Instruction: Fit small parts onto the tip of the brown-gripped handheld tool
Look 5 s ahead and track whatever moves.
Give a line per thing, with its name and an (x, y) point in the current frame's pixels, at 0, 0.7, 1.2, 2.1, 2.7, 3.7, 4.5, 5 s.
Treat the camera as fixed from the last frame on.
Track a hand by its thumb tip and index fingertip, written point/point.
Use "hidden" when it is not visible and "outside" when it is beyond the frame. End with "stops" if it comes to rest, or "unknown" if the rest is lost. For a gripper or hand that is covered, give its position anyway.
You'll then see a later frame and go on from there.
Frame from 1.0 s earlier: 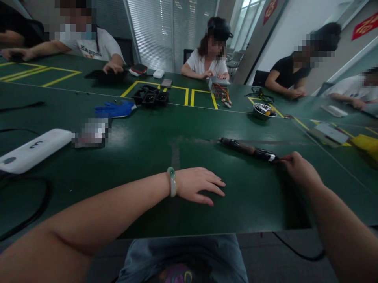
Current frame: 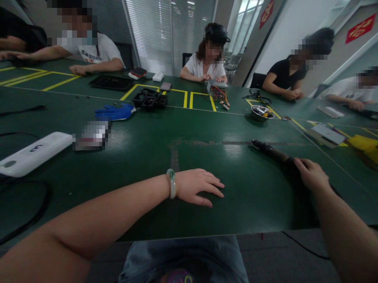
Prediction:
brown-gripped corded electric screwdriver: (283, 159) (179, 148) (168, 152) stops
left hand: (211, 206)/(226, 197) (197, 159)/(209, 142) (200, 159)/(204, 147) (202, 160)/(207, 156) stops
right hand: (294, 161)/(296, 161) (198, 148)/(197, 145) (219, 169)/(222, 164) (212, 159)/(211, 159) (210, 159)/(209, 159) (210, 157)/(210, 158) (209, 157)/(206, 150) (208, 155)/(204, 153)

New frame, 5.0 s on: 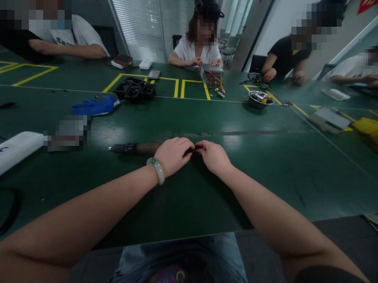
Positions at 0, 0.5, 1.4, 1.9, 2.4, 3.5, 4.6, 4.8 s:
brown-gripped corded electric screwdriver: (153, 149) (153, 149) (280, 143) (282, 147) (275, 141) (133, 149) (153, 148) (153, 149)
left hand: (192, 154)/(194, 149) (198, 182)/(205, 183) (196, 186)/(205, 184) (196, 186)/(206, 183) (198, 186)/(208, 183) (183, 150)/(189, 133) (189, 154)/(195, 150) (189, 154)/(194, 150)
right hand: (199, 149)/(195, 146) (199, 149)/(196, 147) (316, 162)/(318, 165) unknown

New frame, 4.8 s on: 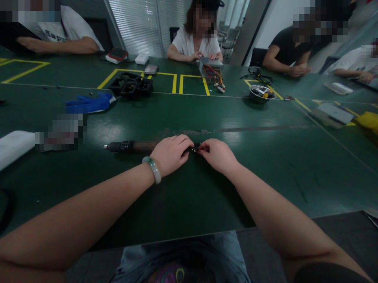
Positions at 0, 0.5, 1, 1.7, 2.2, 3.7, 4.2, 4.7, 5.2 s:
brown-gripped corded electric screwdriver: (150, 147) (150, 147) (149, 147) (149, 147) (149, 147) (150, 147) (168, 143) (287, 139) (288, 141)
left hand: (188, 152)/(193, 147) (189, 152)/(193, 147) (188, 152)/(193, 147) (188, 152)/(193, 148) (188, 152)/(194, 147) (189, 152)/(197, 145) (190, 183)/(193, 188) stops
right hand: (200, 151)/(199, 151) (199, 150)/(199, 150) (199, 151)/(198, 151) (199, 151)/(199, 150) (200, 150)/(200, 149) (199, 145)/(197, 144) (215, 140)/(214, 139) (316, 162)/(317, 160) unknown

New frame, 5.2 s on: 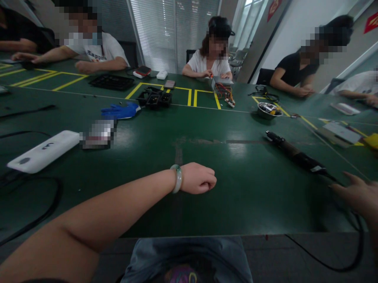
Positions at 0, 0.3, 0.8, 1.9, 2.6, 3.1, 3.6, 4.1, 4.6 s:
brown-gripped corded electric screwdriver: (295, 155) (296, 153) (264, 142) (183, 152) (176, 153) (175, 153) (174, 152) stops
left hand: (208, 186)/(209, 189) (208, 186)/(209, 190) (210, 186)/(210, 189) (207, 159)/(212, 149) (206, 159)/(208, 154) stops

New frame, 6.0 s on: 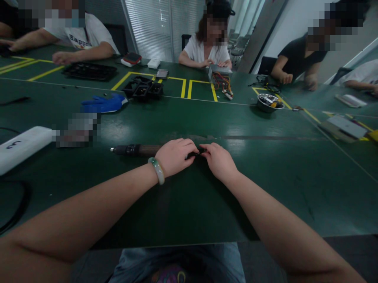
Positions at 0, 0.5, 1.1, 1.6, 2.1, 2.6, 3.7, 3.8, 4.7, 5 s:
brown-gripped corded electric screwdriver: (154, 150) (155, 151) (180, 149) (286, 151) (303, 155) (292, 145) (158, 151) (158, 150) (153, 152) (154, 152)
left hand: (195, 157)/(198, 153) (196, 158)/(200, 152) (197, 191)/(211, 188) (199, 192)/(214, 184) (199, 192)/(214, 185) (201, 192)/(216, 182) (194, 145)/(197, 132) (194, 145)/(195, 136) (191, 158)/(196, 150) (193, 157)/(198, 150)
right hand: (204, 152)/(200, 145) (204, 153)/(201, 150) (222, 146)/(220, 144) (326, 175)/(324, 172) (329, 179)/(348, 171) (300, 145)/(308, 148) (192, 156)/(192, 137) (201, 156)/(203, 146) (211, 148)/(212, 148) (205, 157)/(207, 157)

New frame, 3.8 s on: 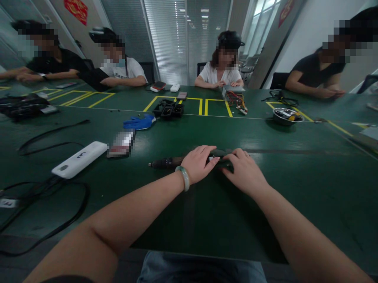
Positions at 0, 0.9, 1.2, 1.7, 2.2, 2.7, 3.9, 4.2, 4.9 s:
left hand: (218, 158)/(217, 150) (213, 170)/(217, 163) stops
right hand: (222, 169)/(224, 159) (231, 161)/(232, 161) (226, 169)/(227, 170) (223, 169)/(226, 169) (223, 168)/(224, 168) (223, 167)/(225, 167) stops

